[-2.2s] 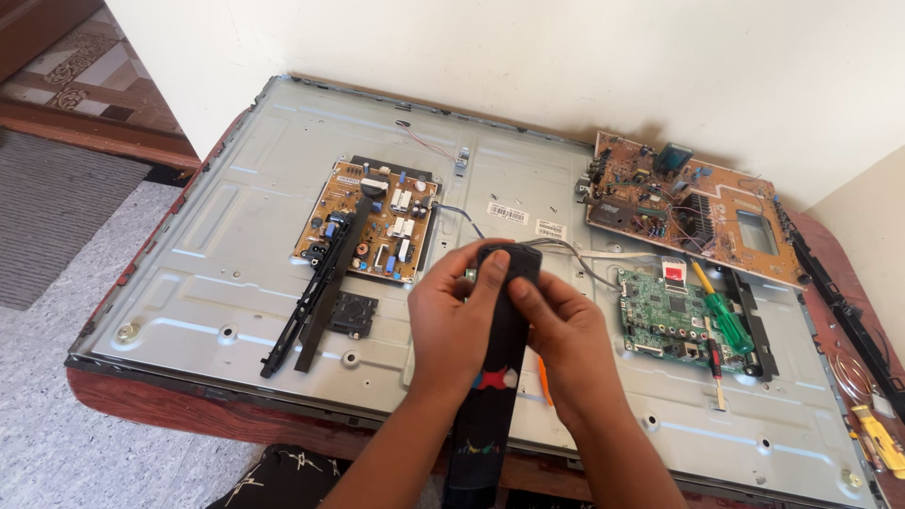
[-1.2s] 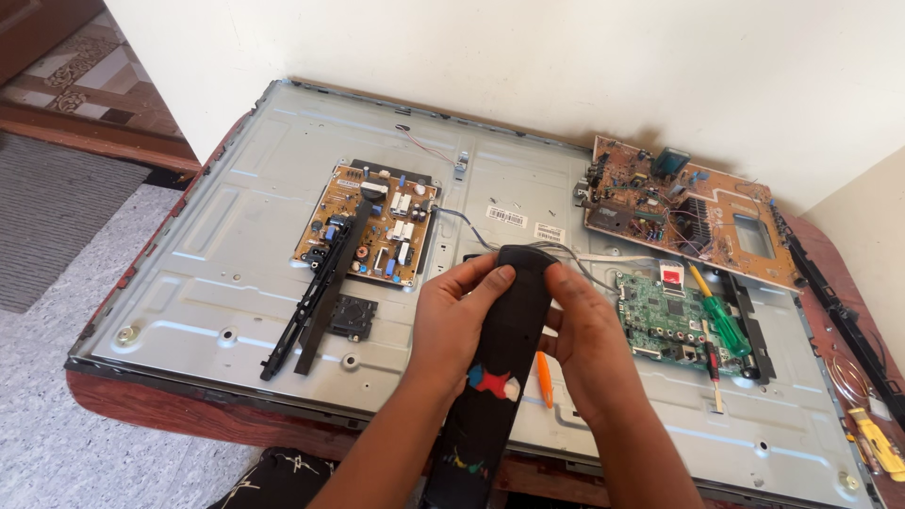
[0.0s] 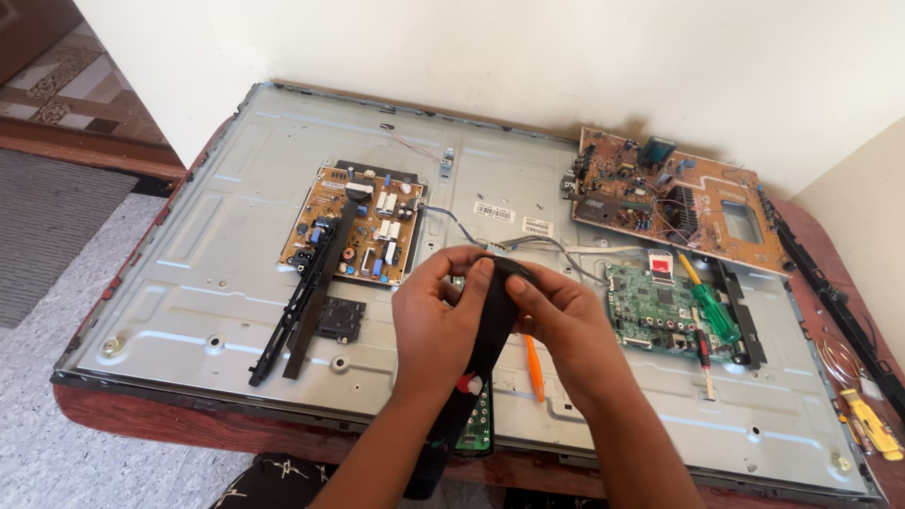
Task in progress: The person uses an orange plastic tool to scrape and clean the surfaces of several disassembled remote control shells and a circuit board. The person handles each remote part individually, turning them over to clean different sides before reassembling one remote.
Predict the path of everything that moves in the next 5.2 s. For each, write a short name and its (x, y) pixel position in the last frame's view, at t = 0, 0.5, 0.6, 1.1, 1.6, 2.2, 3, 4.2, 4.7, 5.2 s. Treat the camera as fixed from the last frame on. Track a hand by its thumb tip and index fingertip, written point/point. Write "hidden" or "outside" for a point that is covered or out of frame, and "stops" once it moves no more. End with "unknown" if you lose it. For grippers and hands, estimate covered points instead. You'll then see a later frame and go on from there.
black remote shell with rubber keypad: (470, 375) (476, 376) (469, 377) (475, 363) (479, 374) (482, 365) (476, 371) (494, 399) (473, 382) (464, 378)
left hand: (487, 265)/(485, 258) (489, 278)/(495, 263) (484, 277)/(487, 263) (476, 262)/(479, 247) (485, 280)/(483, 249) (495, 285)/(483, 251) (483, 278)/(471, 253) (492, 264)/(527, 265) (451, 250)/(494, 248) (444, 247)/(483, 250)
right hand: (516, 283)/(495, 276) (529, 284)/(507, 278) (522, 287)/(501, 280) (509, 282)/(487, 276) (520, 285)/(499, 284) (515, 283)/(493, 279) (503, 294)/(485, 280) (515, 285)/(486, 297) (465, 307)/(447, 325) (446, 329)/(438, 327)

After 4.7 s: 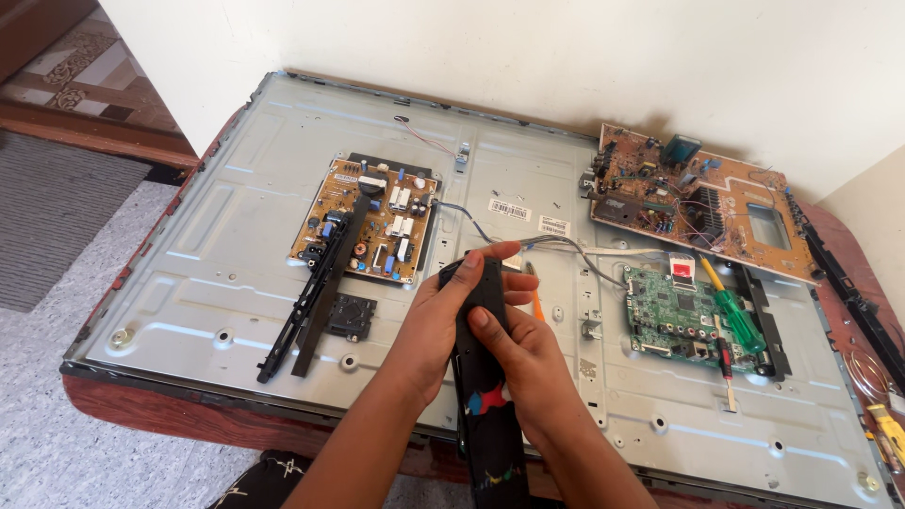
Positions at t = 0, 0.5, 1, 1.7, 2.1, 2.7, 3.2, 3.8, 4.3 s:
black remote shell with rubber keypad: (488, 389) (478, 385) (473, 380) (480, 381) (462, 380) (470, 375) (472, 386) (485, 396) (473, 379)
left hand: (469, 251)/(514, 250) (462, 248)/(502, 252) (435, 241)/(471, 241) (460, 248)/(492, 250) (437, 247)/(475, 246) (441, 245)/(480, 245) (458, 254)/(500, 257) (486, 265)/(526, 272) (435, 238)/(471, 245)
right hand: (481, 310)/(461, 328) (461, 333)/(452, 330) (450, 337)/(440, 324) (459, 337)/(450, 329) (446, 337)/(436, 322) (476, 319)/(449, 319) (488, 317)/(459, 309) (512, 309)/(488, 309) (468, 331)/(451, 318)

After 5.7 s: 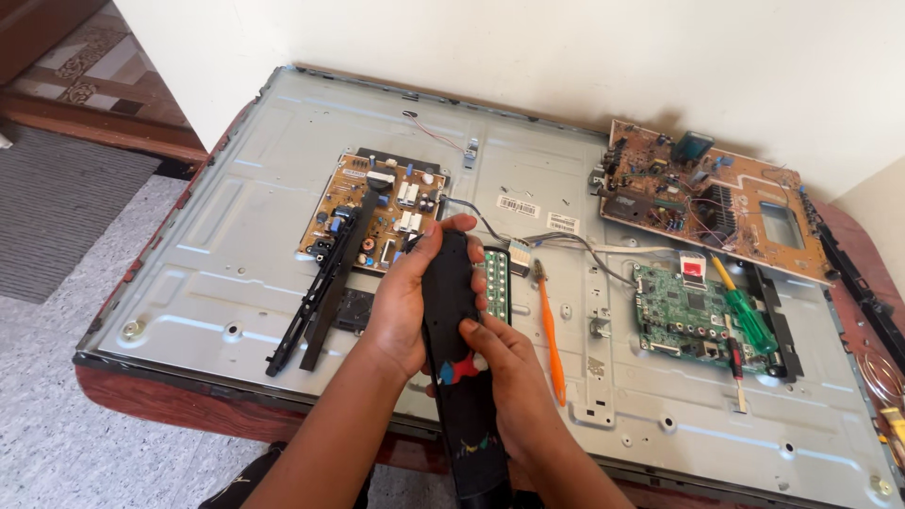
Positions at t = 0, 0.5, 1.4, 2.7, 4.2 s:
black remote shell with rubber keypad: (462, 366) (463, 367) (457, 362) (447, 354) (425, 268)
left hand: (429, 222)/(468, 224) (429, 224)/(464, 232) (419, 214)/(457, 220) (405, 208)/(445, 203) (393, 217)/(403, 196)
right hand: (468, 320)/(441, 322) (439, 344)/(438, 327) (462, 327)/(437, 317) (459, 331)/(431, 321) (433, 352)/(437, 332)

